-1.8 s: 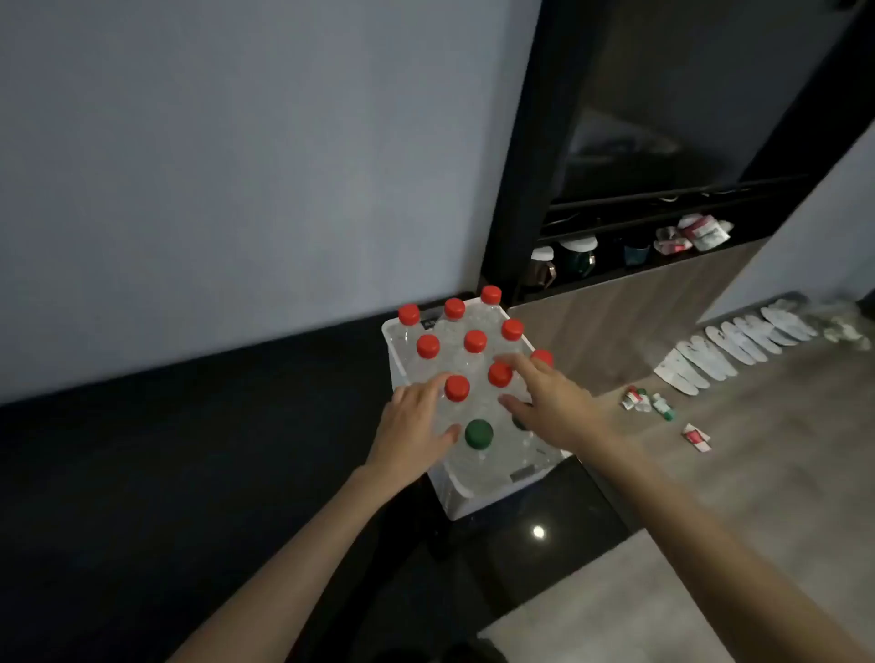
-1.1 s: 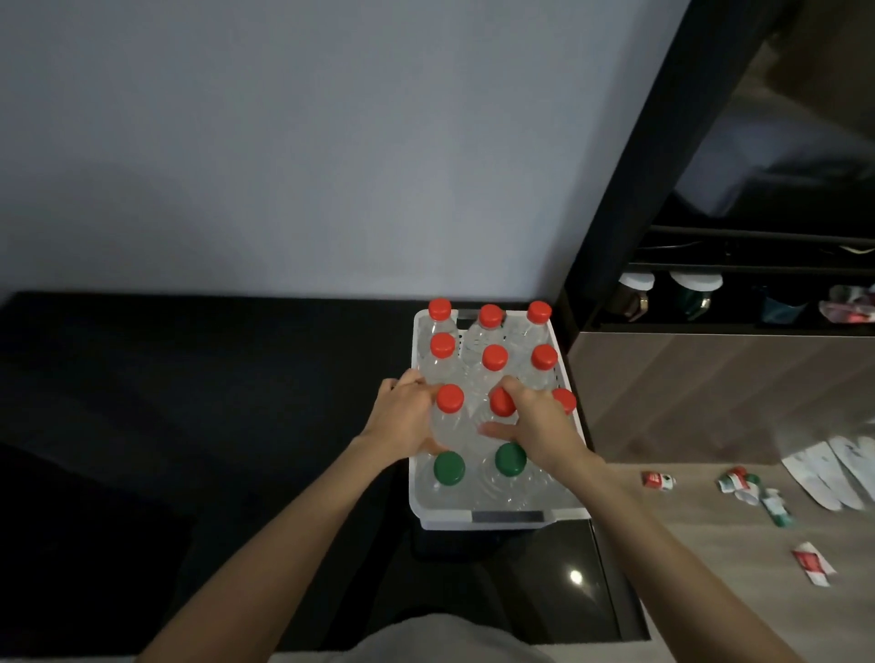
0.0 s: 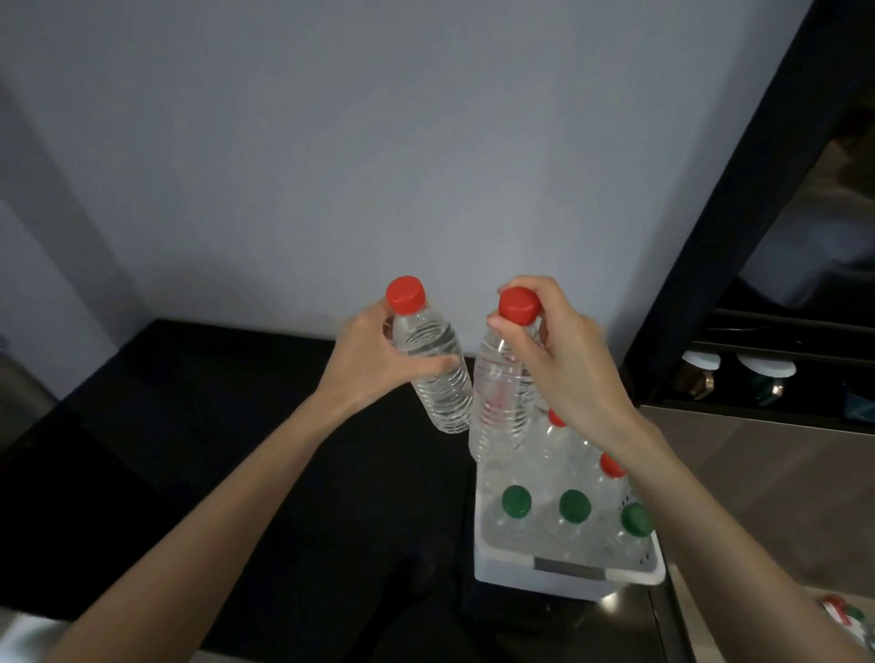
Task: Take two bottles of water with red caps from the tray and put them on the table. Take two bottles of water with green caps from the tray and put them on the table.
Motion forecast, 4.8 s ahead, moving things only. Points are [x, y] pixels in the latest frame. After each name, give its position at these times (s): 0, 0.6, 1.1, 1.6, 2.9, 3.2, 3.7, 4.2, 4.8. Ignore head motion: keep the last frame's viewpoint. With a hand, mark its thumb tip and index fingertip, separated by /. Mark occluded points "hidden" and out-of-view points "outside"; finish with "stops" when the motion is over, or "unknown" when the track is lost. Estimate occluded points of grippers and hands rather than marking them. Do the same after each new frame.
red-capped water bottle: [432, 358] [259, 486] [240, 520] stops
red-capped water bottle: [505, 379] [310, 489] [290, 513] stops
green-capped water bottle: [513, 519] [513, 519] [513, 519] [513, 519] [503, 507] [510, 495] [459, 353] [330, 398] [317, 415]
green-capped water bottle: [565, 524] [565, 524] [565, 524] [565, 524] [550, 514] [560, 507] [524, 380] [389, 417] [359, 436]
left hand: [458, 362]/[435, 323] [269, 498]/[265, 452] [244, 538]/[243, 485] [206, 468]/[190, 407] [531, 520]/[504, 494] [534, 512]/[517, 474] [489, 365]/[484, 321] [346, 405]/[350, 366] [330, 420]/[333, 368]
right hand: [491, 322]/[504, 296] [282, 451]/[297, 428] [259, 497]/[263, 465] [311, 470]/[317, 431] [534, 490]/[559, 490] [544, 484]/[571, 482] [515, 326]/[542, 326] [369, 373]/[389, 365] [334, 402]/[346, 391]

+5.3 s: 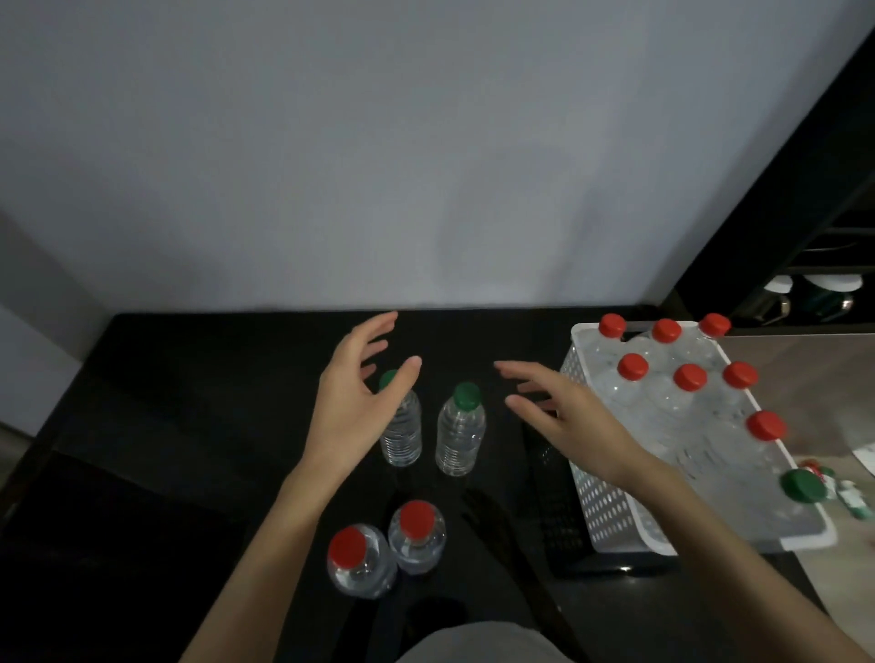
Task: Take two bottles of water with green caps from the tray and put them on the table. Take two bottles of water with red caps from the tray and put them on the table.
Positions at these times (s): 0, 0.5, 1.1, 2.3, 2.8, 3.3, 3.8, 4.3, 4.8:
red-capped water bottle: [619, 391] [619, 391] [624, 397] [656, 316] [527, 310] [470, 346] stops
red-capped water bottle: [671, 403] [671, 403] [672, 404] [779, 313] [611, 311] [531, 350] [516, 358] [523, 366] [523, 366]
left hand: [416, 364]/[395, 311] [648, 386]/[629, 325] [661, 411]/[660, 383] [706, 328]/[679, 268] [559, 313]/[548, 264] [489, 357]/[484, 318] [479, 357]/[486, 306] [515, 268]/[508, 230] [655, 304]/[640, 253]
right hand: [508, 402]/[494, 362] [683, 390]/[693, 350] [655, 409]/[691, 362] [759, 307]/[843, 245] [595, 298]/[644, 235] [514, 343]/[542, 294] [504, 367]/[521, 312] [579, 332]/[596, 289] [662, 342]/[690, 304]

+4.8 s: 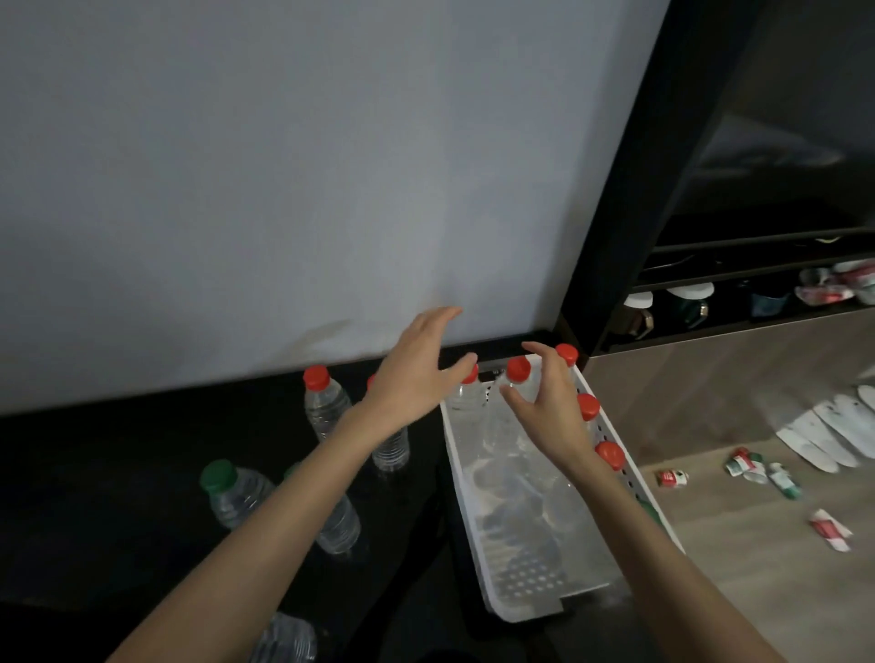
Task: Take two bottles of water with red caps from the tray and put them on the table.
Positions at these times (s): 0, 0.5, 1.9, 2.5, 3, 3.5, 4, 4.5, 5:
red-capped water bottle: [466, 398] [471, 399] [479, 403] [410, 358] [232, 373] [229, 413] [271, 432] stops
red-capped water bottle: [510, 401] [510, 396] [524, 393] [494, 349] [382, 435] [362, 466] [361, 464] [360, 466] [368, 460]
left hand: [473, 353]/[457, 303] [498, 406]/[470, 368] [495, 412]/[485, 382] [441, 352]/[419, 312] [246, 367]/[215, 323] [240, 413]/[223, 379] [279, 441]/[273, 404] [262, 411]/[256, 374] [365, 345]/[375, 305]
right hand: [500, 385]/[523, 343] [485, 403]/[512, 357] [511, 388]/[523, 365] [480, 328]/[499, 288] [357, 409]/[371, 371] [339, 455]/[345, 420] [345, 466]/[346, 426] [350, 454]/[350, 410] [456, 404]/[457, 371]

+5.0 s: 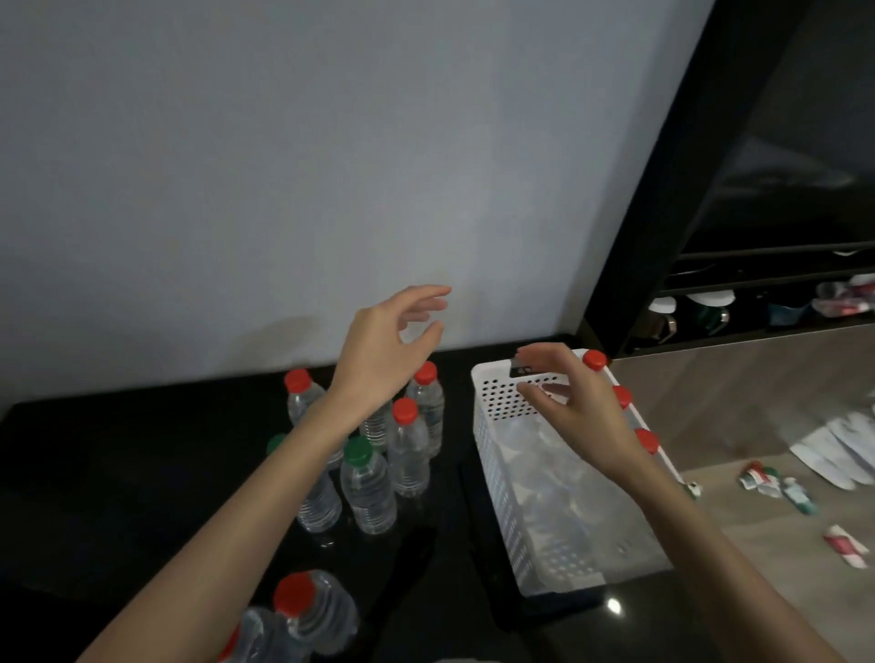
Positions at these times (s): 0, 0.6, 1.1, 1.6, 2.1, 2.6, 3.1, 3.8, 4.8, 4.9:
red-capped water bottle: [589, 368] [589, 368] [589, 389] [567, 395] [566, 361] [500, 345] [146, 426] [165, 562] [202, 570] [202, 570]
red-capped water bottle: [617, 402] [604, 420] [608, 418] [605, 412] [626, 387] [563, 381] [290, 450] [234, 520] [246, 513] [246, 513]
left hand: [440, 326]/[450, 290] [590, 381]/[583, 343] [622, 389]/[600, 364] [597, 382]/[580, 365] [589, 331]/[579, 317] [527, 286]/[520, 272] [89, 361]/[126, 325] [149, 533]/[160, 511] [110, 518]/[98, 461] [133, 505]/[124, 443]
right hand: [518, 384]/[518, 354] [606, 412]/[613, 384] [616, 406]/[623, 395] [615, 391]/[622, 384] [645, 338]/[651, 318] [580, 304]/[576, 273] [220, 372]/[224, 329] [178, 509]/[183, 475] [187, 455]/[178, 412] [211, 441]/[201, 402]

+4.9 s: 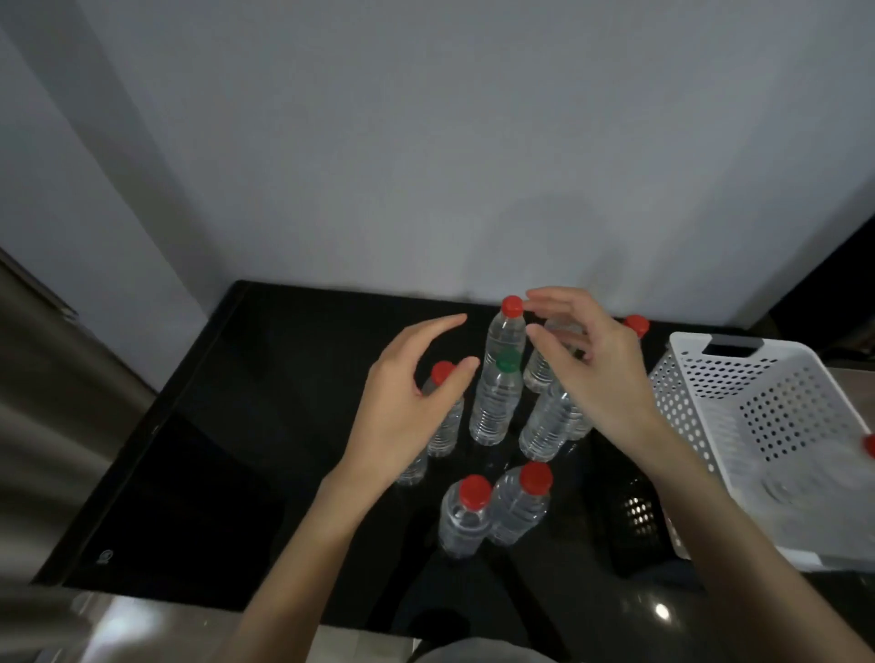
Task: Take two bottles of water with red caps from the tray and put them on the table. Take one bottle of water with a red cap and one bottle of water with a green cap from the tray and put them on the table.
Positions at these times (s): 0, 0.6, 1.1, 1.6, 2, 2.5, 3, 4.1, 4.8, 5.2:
red-capped water bottle: [813, 472] [813, 472] [813, 472] [822, 458] [803, 448] [874, 394] outside [615, 454] [619, 444] [635, 446]
green-capped water bottle: outside outside outside outside outside outside outside [661, 429] [672, 422] [687, 427]
left hand: [473, 363]/[467, 312] [841, 439]/[825, 385] outside/[869, 429] [871, 495]/[829, 432] [869, 476]/[809, 417] outside outside [671, 463]/[617, 415] [671, 458]/[628, 410] [671, 444]/[640, 407]
right hand: [530, 328]/[527, 293] outside outside outside outside outside outside [672, 403]/[670, 379] [691, 401]/[690, 382] [730, 412]/[715, 371]

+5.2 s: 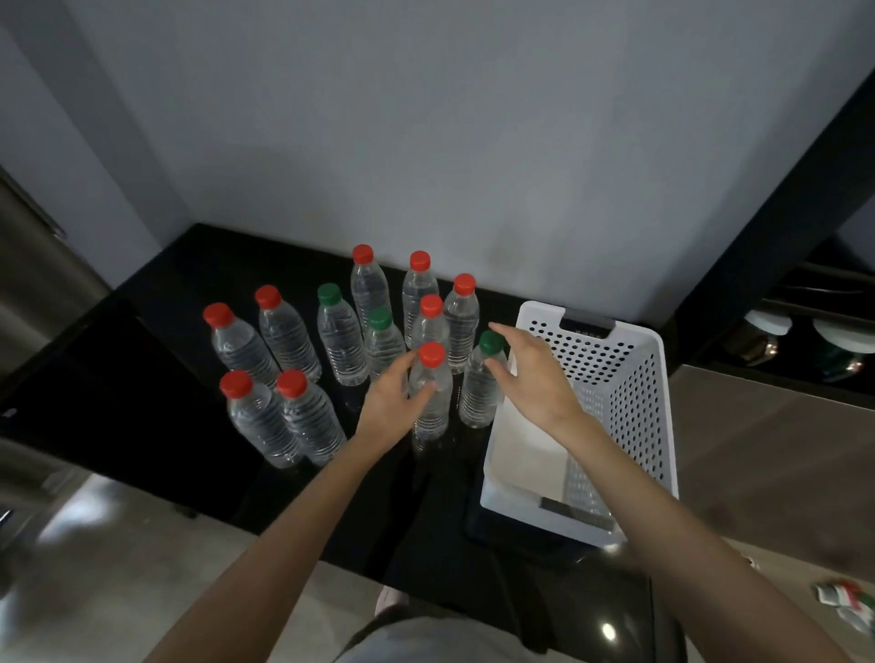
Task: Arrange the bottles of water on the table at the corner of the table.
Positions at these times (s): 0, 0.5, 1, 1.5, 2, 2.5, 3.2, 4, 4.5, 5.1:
red-capped water bottle: [241, 346] [241, 346] [241, 346] [241, 346] [239, 358] [251, 359] [187, 253] [193, 204] [196, 201] [207, 206]
red-capped water bottle: [287, 335] [287, 335] [287, 335] [287, 335] [283, 338] [289, 336] [222, 263] [211, 201] [209, 197] [216, 201]
left hand: [437, 385]/[424, 350] [320, 413]/[307, 356] [20, 415]/[20, 349] [77, 349]/[82, 287] [216, 359]/[226, 322] [229, 362]/[236, 331] [166, 246]/[166, 219] [181, 192]/[177, 181] [180, 193]/[170, 175] [184, 202]/[179, 186]
right hand: [487, 359]/[490, 324] [412, 388]/[398, 344] [190, 386]/[183, 341] [141, 330]/[162, 287] [249, 308]/[255, 287] [254, 306]/[261, 291] [188, 227]/[198, 218] [184, 169]/[190, 160] [183, 173]/[188, 150] [188, 188]/[193, 150]

